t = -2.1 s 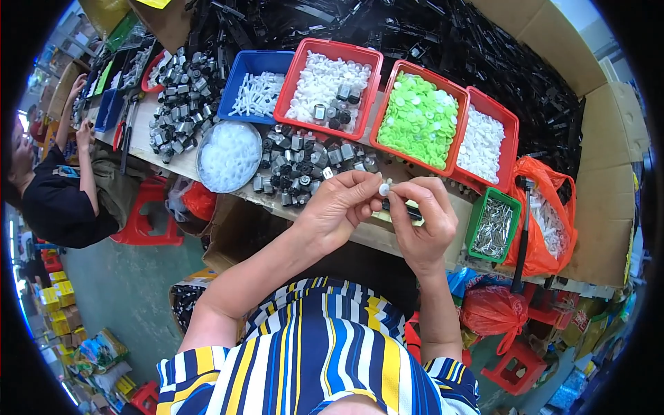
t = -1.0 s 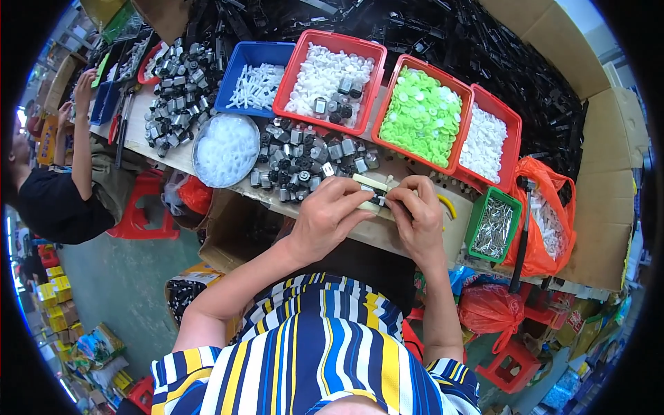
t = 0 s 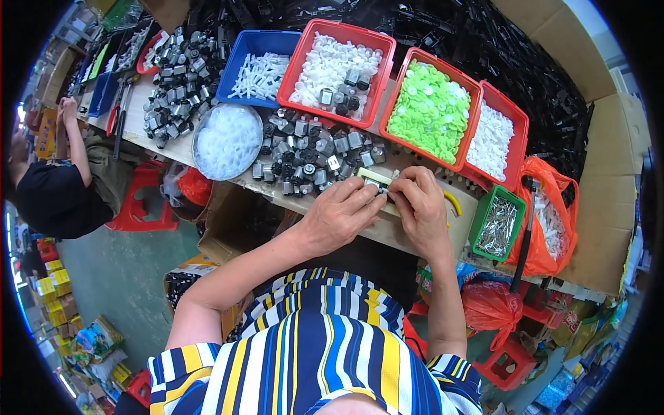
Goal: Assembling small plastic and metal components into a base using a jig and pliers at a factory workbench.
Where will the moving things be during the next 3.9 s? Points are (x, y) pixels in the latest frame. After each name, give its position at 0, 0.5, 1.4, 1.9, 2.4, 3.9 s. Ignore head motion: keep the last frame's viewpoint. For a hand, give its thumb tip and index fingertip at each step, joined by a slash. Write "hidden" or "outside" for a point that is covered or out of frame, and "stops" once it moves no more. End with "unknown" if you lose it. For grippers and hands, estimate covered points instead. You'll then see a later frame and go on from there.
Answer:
green plastic gear: hidden hidden hidden (443, 141) (432, 176) (423, 188)
thin metal axle pin: hidden hidden hidden (456, 188) (426, 183) (421, 192)
left hand: (373, 220)/(382, 196) (374, 215)/(382, 196) (425, 110)/(422, 107) (435, 145)/(436, 135) (419, 178)/(428, 167) (407, 193)/(419, 185)
right hand: (392, 195)/(396, 189) (395, 196)/(397, 185) (498, 223)/(501, 220) (461, 192)/(462, 188) (425, 188)/(425, 192) (417, 195)/(417, 196)

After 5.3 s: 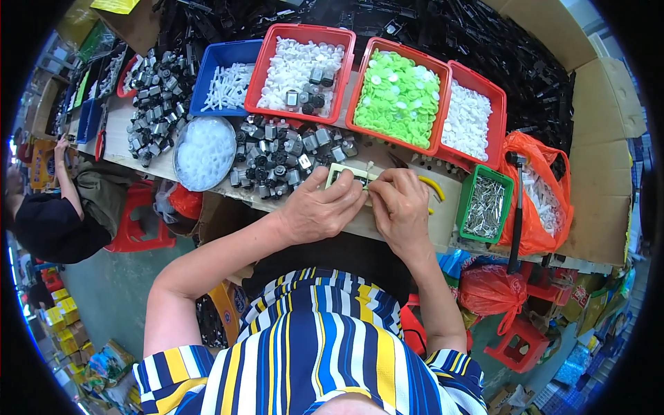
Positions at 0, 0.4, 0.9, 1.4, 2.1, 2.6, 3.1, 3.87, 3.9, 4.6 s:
small white plastic gear: hidden hidden hidden hidden hidden hidden (454, 169) (433, 180) (433, 179) (401, 191)
thin metal axle pin: hidden hidden hidden hidden hidden hidden (453, 178) (433, 184) (434, 183) (402, 197)
left hand: (348, 208)/(358, 190) (349, 205)/(359, 190) (366, 169)/(369, 161) (447, 137)/(450, 136) (451, 136)/(454, 136) (457, 139)/(461, 136) (443, 170)/(444, 165) (418, 185)/(425, 178) (418, 185)/(425, 178) (395, 204)/(401, 182)
right hand: (373, 195)/(375, 190) (374, 199)/(374, 189) (491, 204)/(495, 199) (487, 199)/(489, 198) (486, 199)/(489, 198) (490, 198)/(492, 197) (455, 184)/(456, 188) (429, 188)/(426, 195) (430, 188)/(427, 195) (403, 200)/(410, 195)

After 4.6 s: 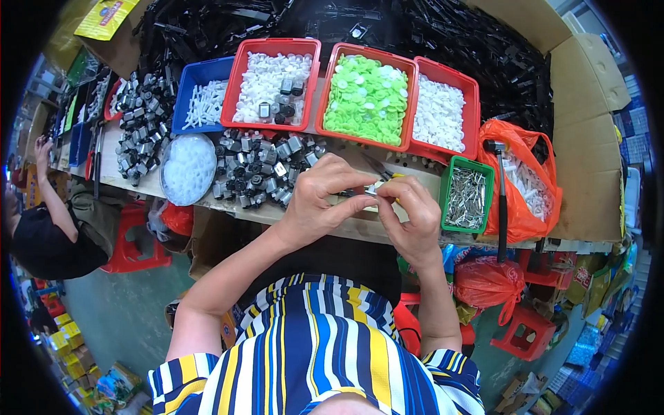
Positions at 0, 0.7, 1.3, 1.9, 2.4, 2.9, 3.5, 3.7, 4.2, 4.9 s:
small white plastic gear: (373, 189) (345, 187) (346, 188) (343, 187) hidden hidden hidden hidden hidden hidden
white plastic plunger rod: hidden hidden hidden hidden hidden hidden (212, 76) (201, 87) (210, 158) (243, 171)
left hand: (369, 202)/(373, 180) (336, 215)/(340, 195) (335, 211)/(345, 195) (338, 208)/(341, 196) (330, 208)/(333, 191) (208, 106)/(204, 100) (213, 80)/(206, 79) (193, 97)/(193, 89) (204, 164)/(206, 159) (199, 170)/(201, 165)
right hand: (378, 198)/(383, 192) (358, 192)/(359, 188) (357, 192)/(357, 185) (431, 177)/(432, 167) (520, 182)/(523, 169) (525, 165)/(527, 156) (518, 164)/(519, 155) (515, 163)/(516, 154) (503, 156)/(504, 146) (472, 163)/(474, 149)

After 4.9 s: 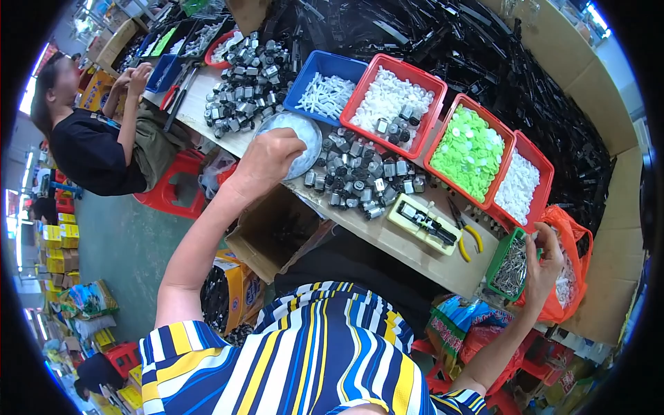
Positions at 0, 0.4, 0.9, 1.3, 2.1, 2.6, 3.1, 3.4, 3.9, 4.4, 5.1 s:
white plastic plunger rod: (348, 172) (376, 193) (411, 210) (422, 221) (431, 229) stops
white plastic cylinder: hidden (431, 219) (436, 222) (434, 230) (451, 241) (444, 239) stops
left hand: (298, 152)/(302, 148) (361, 187)/(366, 178) (399, 207)/(403, 200) (414, 214)/(418, 208) (420, 223)/(427, 208) (421, 227)/(429, 218) (426, 231)/(433, 226) (424, 231)/(431, 225) (426, 231)/(432, 225) (422, 231)/(430, 225) (442, 183)/(448, 170)
right hand: (529, 238)/(535, 227) (436, 228)/(446, 220) (437, 232)/(448, 224) (435, 239)/(445, 232) (449, 249)/(457, 234) (445, 247)/(452, 236) (446, 247)/(452, 239) (444, 247)/(452, 238) (563, 184)/(575, 163) (561, 164)/(567, 142) (478, 223)/(478, 198)

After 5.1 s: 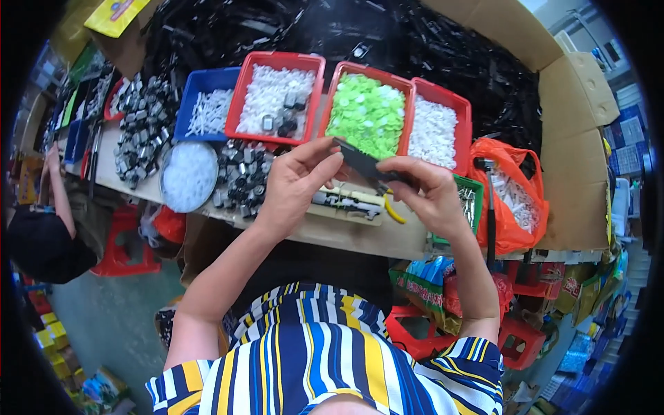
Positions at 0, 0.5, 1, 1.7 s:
black plastic housing cover: (368, 166) (344, 201) (336, 202) (352, 205)
left hand: (337, 160)/(342, 145) (304, 183)/(301, 169) (310, 194)/(308, 180) (337, 218)/(343, 206)
right hand: (394, 186)/(384, 161) (360, 215)/(362, 194) (354, 216)/(354, 197) (488, 198)/(495, 194)

